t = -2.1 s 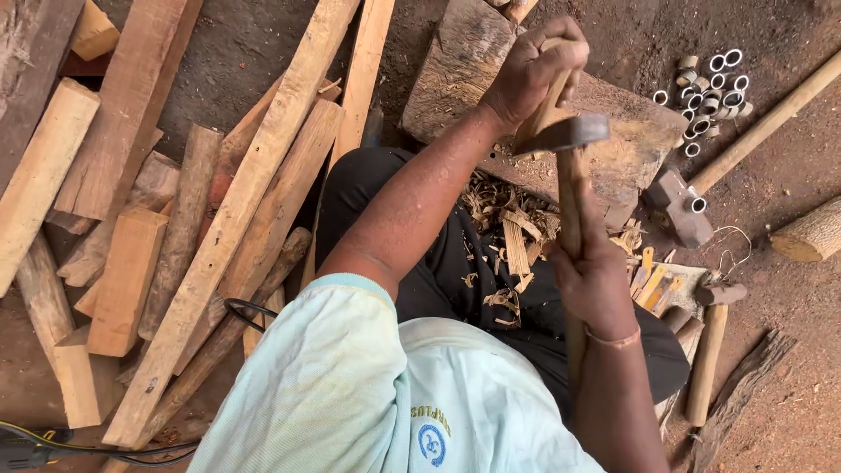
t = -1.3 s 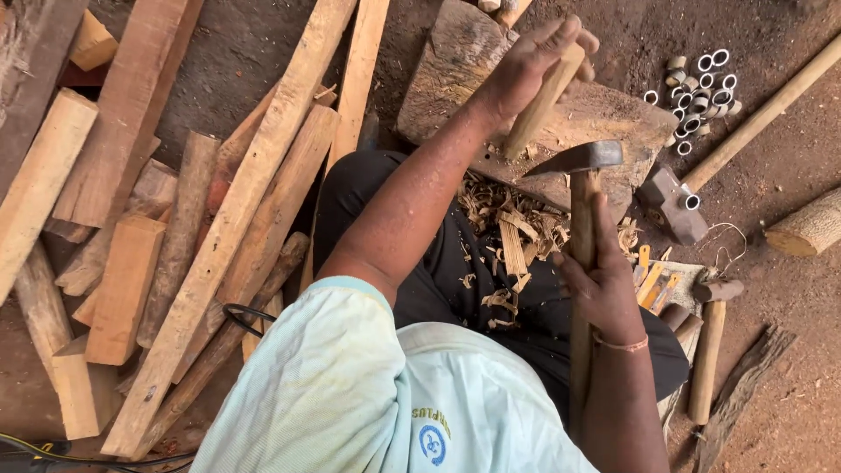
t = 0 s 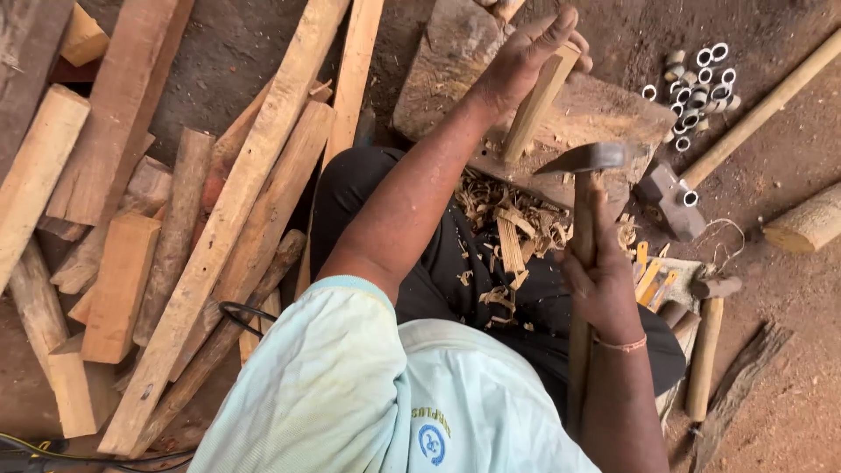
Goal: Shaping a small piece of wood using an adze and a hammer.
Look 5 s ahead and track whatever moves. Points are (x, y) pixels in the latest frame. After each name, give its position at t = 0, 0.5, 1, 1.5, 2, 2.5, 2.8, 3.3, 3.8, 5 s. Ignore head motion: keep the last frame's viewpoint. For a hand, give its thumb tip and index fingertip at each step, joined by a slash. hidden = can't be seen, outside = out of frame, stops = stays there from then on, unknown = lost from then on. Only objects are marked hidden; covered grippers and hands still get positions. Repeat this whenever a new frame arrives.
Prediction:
adze with wooden handle: (585, 217) (680, 244) (687, 236) (584, 204) (597, 215) (588, 218) (597, 209) (617, 207) (695, 212) (598, 206)
short wooden handle blank: (539, 104) (543, 110) (541, 108) (537, 111) (545, 117) (560, 107) (554, 96) (544, 106) (544, 107) (548, 92)
left hand: (566, 28)/(579, 42) (587, 56)/(580, 60) (586, 55)/(580, 61) (585, 60)/(573, 48) (585, 60)/(575, 54) (599, 37)/(593, 57) (579, 29)/(580, 50) (582, 50)/(577, 64) (581, 28)/(568, 37) (574, 27)/(575, 42)
right hand: (568, 254)/(606, 186) (602, 267)/(671, 195) (623, 268)/(715, 211) (568, 252)/(601, 179) (573, 250)/(608, 183) (559, 259)/(602, 198) (574, 249)/(615, 183) (595, 253)/(655, 176) (644, 249)/(742, 176) (566, 240)/(602, 176)

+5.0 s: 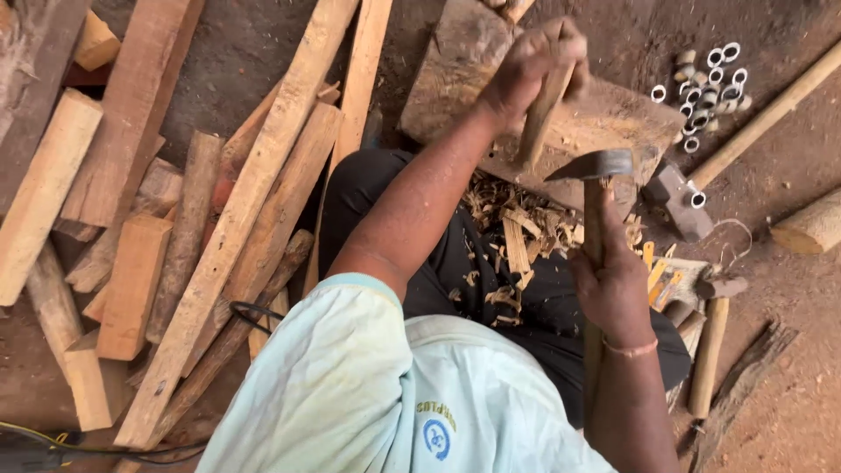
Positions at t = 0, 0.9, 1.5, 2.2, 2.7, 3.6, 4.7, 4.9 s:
adze with wooden handle: (594, 221) (668, 262) (605, 223) (585, 218) (690, 247) (578, 218) (622, 221) (575, 216)
left hand: (566, 48)/(568, 62) (572, 69)/(572, 77) (570, 65)/(572, 74) (572, 56)/(565, 60) (579, 67)/(572, 72) (573, 56)/(566, 59) (578, 59)/(565, 66) (572, 53)/(561, 55)
right hand: (563, 254)/(597, 192) (610, 284)/(686, 222) (604, 263)/(657, 196) (568, 255)/(599, 188) (635, 271)/(734, 217) (562, 255)/(592, 189) (599, 249)/(661, 188) (570, 249)/(604, 183)

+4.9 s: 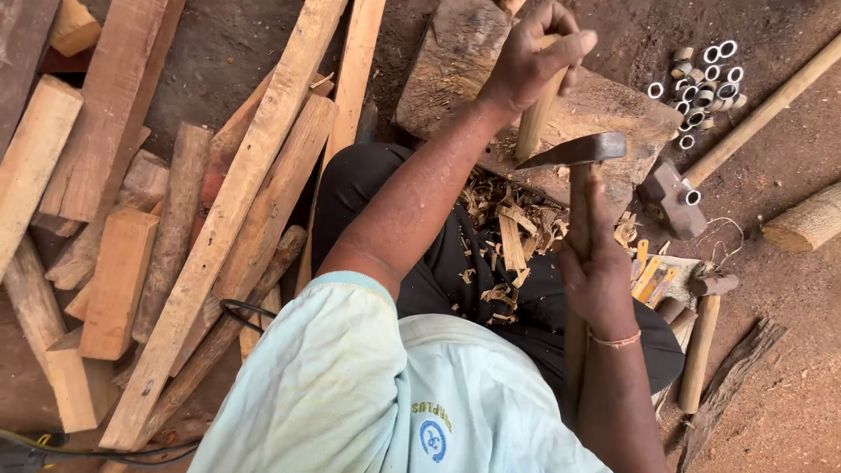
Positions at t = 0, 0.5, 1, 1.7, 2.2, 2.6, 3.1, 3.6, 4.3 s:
adze with wooden handle: (581, 210) (715, 252) (708, 241) (616, 211) (595, 243) stops
short wooden handle blank: (537, 109) (539, 109) (539, 108) (538, 100) (542, 102) (562, 107) (584, 93) (668, 260) (689, 285)
metal ferrule ring: (691, 197) (691, 197) (691, 197) (691, 197) (691, 197) (715, 197) outside outside outside
left hand: (584, 41)/(572, 42) (586, 46)/(577, 53) (591, 46)/(581, 53) (589, 45)/(577, 49) (591, 78)/(591, 49) (589, 112)/(587, 90) (575, 54)/(586, 56) (666, 205)/(691, 236) (692, 229)/(722, 270)
right hand: (574, 243)/(613, 177) (643, 275)/(762, 235) (637, 258)/(738, 191) (602, 251)/(669, 180) (621, 222)/(635, 203) (675, 200)/(696, 187) (726, 253)/(779, 236) (732, 410)/outside (726, 455)/outside

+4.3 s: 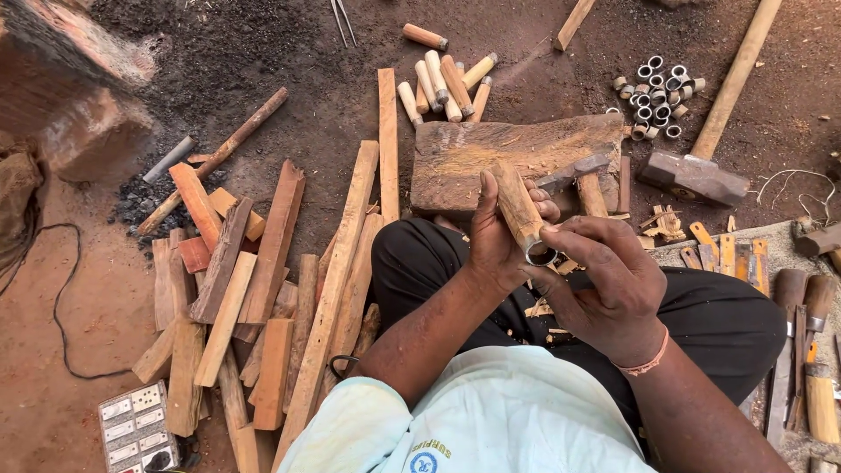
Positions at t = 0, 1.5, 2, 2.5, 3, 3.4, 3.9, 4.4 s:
adze with wooden handle: (593, 197) (591, 212) (564, 192) (519, 170) (562, 203) (576, 222) (548, 208) (548, 208)
short wooden handle blank: (516, 206) (475, 150) (491, 166) (504, 170) (560, 201) (446, 157) (541, 188) (760, 288)
metal ferrule ring: (540, 252) (680, 174) stops
left hand: (477, 175)/(525, 187) (477, 155)/(460, 138) (488, 144)/(490, 144) (519, 272)/(532, 263) (557, 344)/(580, 323) (487, 158)/(490, 136) (567, 321)/(570, 337) outside/(754, 471)
right hand: (521, 271)/(548, 232) (579, 228)/(597, 185) (570, 247)/(560, 190) (574, 251)/(568, 192) (570, 255)/(574, 203) (584, 261)/(596, 215) (671, 283)/(684, 266) (727, 330)/(740, 323)

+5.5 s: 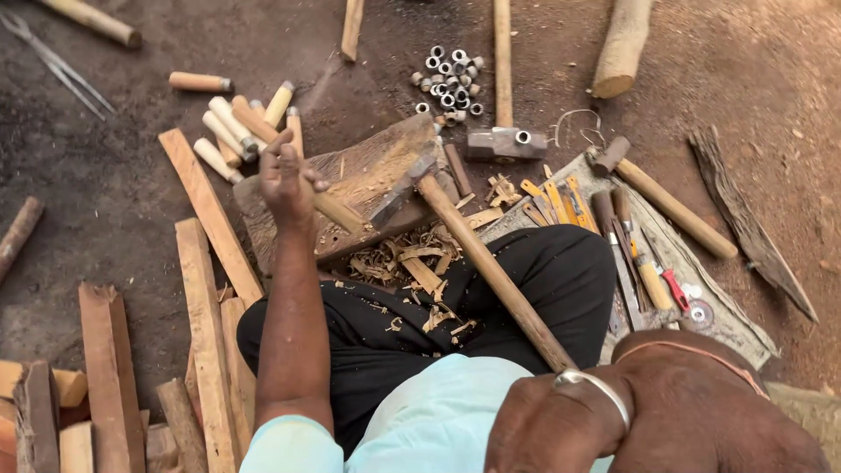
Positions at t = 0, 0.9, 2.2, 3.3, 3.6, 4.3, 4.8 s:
adze with wooden handle: (467, 239) (433, 211) (411, 207) (408, 224) (424, 211) (403, 220) (397, 219)
short wooden handle blank: (322, 202) (354, 217) (353, 220) (359, 229) stops
left hand: (287, 144)/(289, 131) (332, 160)/(350, 177) (340, 163)/(353, 181) (342, 165)/(354, 184) (349, 166)/(360, 184) (339, 162)/(359, 180) (342, 163)/(360, 181)
right hand: (382, 207)/(484, 14) (451, 263)/(422, 187) (432, 255)/(395, 187) (432, 261)/(399, 194) (434, 258)/(403, 193) (431, 259)/(396, 196) (423, 262)/(380, 195)

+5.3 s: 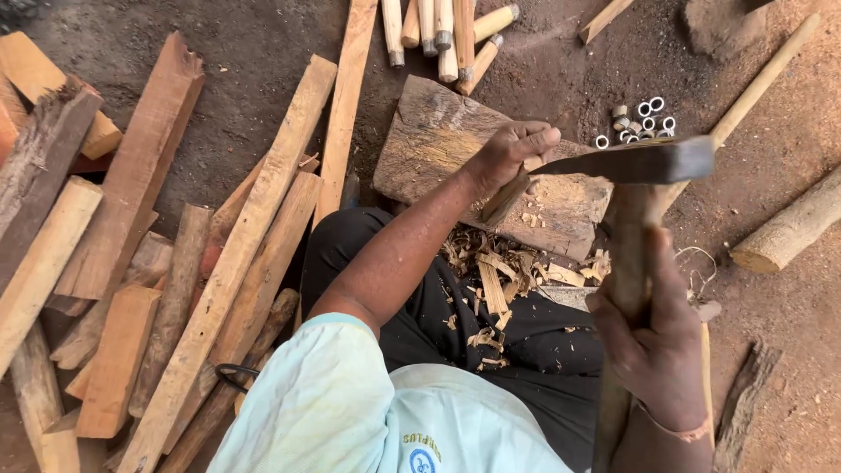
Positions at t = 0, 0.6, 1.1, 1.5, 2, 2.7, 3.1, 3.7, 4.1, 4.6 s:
adze with wooden handle: (631, 252) (650, 259) (662, 266) (633, 251) (632, 258) (595, 248) (596, 246) (599, 244) (649, 274) (602, 253)
right hand: (598, 298)/(658, 234) (608, 305)/(678, 245) (606, 304)/(690, 249) (592, 302)/(661, 232) (596, 302)/(658, 242) (580, 295)/(630, 228) (580, 296)/(631, 225) (575, 288)/(622, 220) (600, 309)/(677, 255) (584, 300)/(640, 236)

